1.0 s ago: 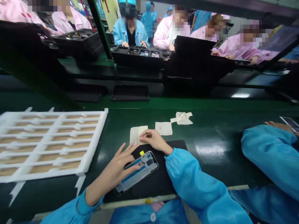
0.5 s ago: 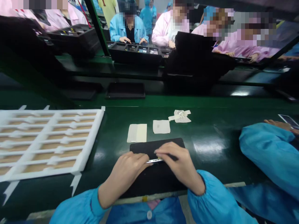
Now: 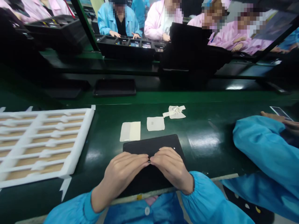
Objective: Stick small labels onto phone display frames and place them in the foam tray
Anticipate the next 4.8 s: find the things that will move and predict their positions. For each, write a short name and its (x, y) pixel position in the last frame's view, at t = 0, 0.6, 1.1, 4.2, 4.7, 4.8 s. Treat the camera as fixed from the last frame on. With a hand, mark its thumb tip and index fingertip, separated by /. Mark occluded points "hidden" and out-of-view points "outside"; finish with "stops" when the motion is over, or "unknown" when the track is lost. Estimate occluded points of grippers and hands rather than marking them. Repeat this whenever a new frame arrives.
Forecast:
right hand: (156, 162)/(149, 162) (162, 160)/(163, 160) (164, 162)/(155, 161) unknown

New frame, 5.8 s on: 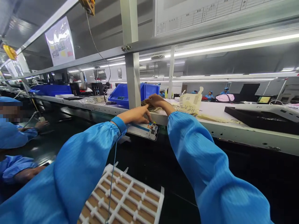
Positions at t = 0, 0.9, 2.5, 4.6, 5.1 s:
phone display frame with blue strips and yellow tab: (142, 130) (146, 133) (145, 131) hidden outside
label sheet with rows of dark strips: (150, 105) (155, 101) (151, 106) outside outside
right hand: (146, 102)/(149, 104) (149, 92)/(152, 94) (149, 104)/(150, 102) outside outside

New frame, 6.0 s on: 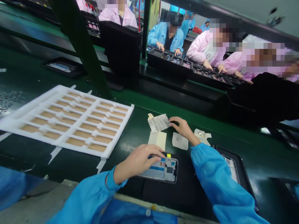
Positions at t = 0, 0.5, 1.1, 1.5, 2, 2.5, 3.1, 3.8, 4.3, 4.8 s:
phone display frame with blue strips and yellow tab: (158, 169) (146, 168) (149, 159) (147, 145) (145, 152) (146, 147) (149, 139) (163, 179) (161, 181) (161, 181)
label sheet with rows of dark strips: (159, 123) (161, 121) (159, 120) (159, 120) (163, 113) (157, 118) (157, 118) (157, 120) (161, 118) (157, 136)
left hand: (160, 160)/(165, 161) (152, 158)/(155, 159) (156, 149)/(158, 151) (155, 137)/(156, 138) (152, 142)/(154, 142) (153, 137)/(155, 137) (154, 134)/(157, 132) (168, 163)/(171, 164) (162, 122)/(163, 112) (166, 119)/(157, 120)
right hand: (171, 123)/(168, 121) (165, 125)/(164, 119) (174, 124)/(171, 124) (173, 123)/(170, 123) (163, 113)/(164, 114) (171, 120)/(173, 122) (170, 117)/(171, 119) (167, 121)/(167, 122) (170, 117)/(168, 118) (172, 118)/(170, 120)

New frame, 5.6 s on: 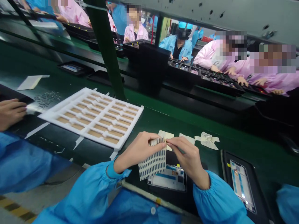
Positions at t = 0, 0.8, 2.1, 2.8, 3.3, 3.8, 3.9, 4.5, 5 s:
phone display frame with blue strips and yellow tab: (167, 177) (167, 177) (167, 177) (169, 176) (178, 174) (177, 174) (177, 174) (177, 177) (177, 177)
label sheet with rows of dark strips: (153, 159) (142, 163) (146, 122) stops
left hand: (166, 143)/(160, 149) (160, 151)/(153, 153) (177, 161)/(176, 168) (169, 163)/(166, 164) (175, 173)/(178, 172) (173, 172)/(178, 172) (173, 172)/(178, 172) (174, 173)/(177, 173) (174, 174)/(178, 175)
right hand: (170, 144)/(165, 142) (168, 148)/(164, 150) (180, 169)/(177, 163) (188, 167)/(185, 167) (193, 173)/(190, 173) (186, 178)/(183, 174) (185, 179)/(181, 173) (186, 184)/(182, 177) (184, 179)/(181, 178)

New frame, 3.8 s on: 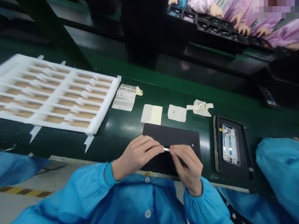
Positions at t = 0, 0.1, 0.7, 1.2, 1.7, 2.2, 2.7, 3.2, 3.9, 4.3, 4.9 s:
phone display frame with blue strips and yellow tab: (164, 149) (164, 149) (164, 152) (164, 153) (166, 150) (165, 148) (162, 154) (170, 167) (174, 166) (176, 169) (177, 182)
left hand: (158, 150)/(163, 149) (158, 150)/(163, 149) (158, 151)/(163, 150) (159, 152)/(163, 152) (158, 149)/(162, 148) (157, 147)/(163, 146) (161, 144)/(165, 137) (164, 157)/(164, 145) (159, 167)/(159, 164) (156, 157)/(158, 159) (166, 162)/(166, 169)
right hand: (173, 153)/(168, 151) (172, 154)/(167, 150) (173, 158)/(168, 153) (171, 155)/(167, 155) (171, 154)/(167, 149) (176, 153)/(175, 146) (175, 140)/(172, 141) (168, 142)/(167, 146) (171, 141)/(169, 145) (172, 141)/(169, 145) (168, 152)/(166, 155)

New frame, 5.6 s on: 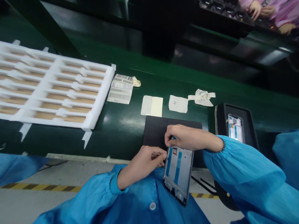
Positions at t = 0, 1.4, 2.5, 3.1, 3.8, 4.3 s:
phone display frame with blue strips and yellow tab: (178, 170) (184, 185) (160, 157) (159, 153) stops
left hand: (168, 155)/(169, 163) (173, 173)/(180, 165) (148, 158)/(160, 153) (151, 155)/(161, 148) (151, 153)/(161, 147) (152, 156)/(160, 148)
right hand: (172, 143)/(168, 148) (186, 160)/(180, 166) (171, 137)/(169, 140) (182, 144)/(179, 147) (178, 149)/(182, 151) (170, 154)/(166, 156)

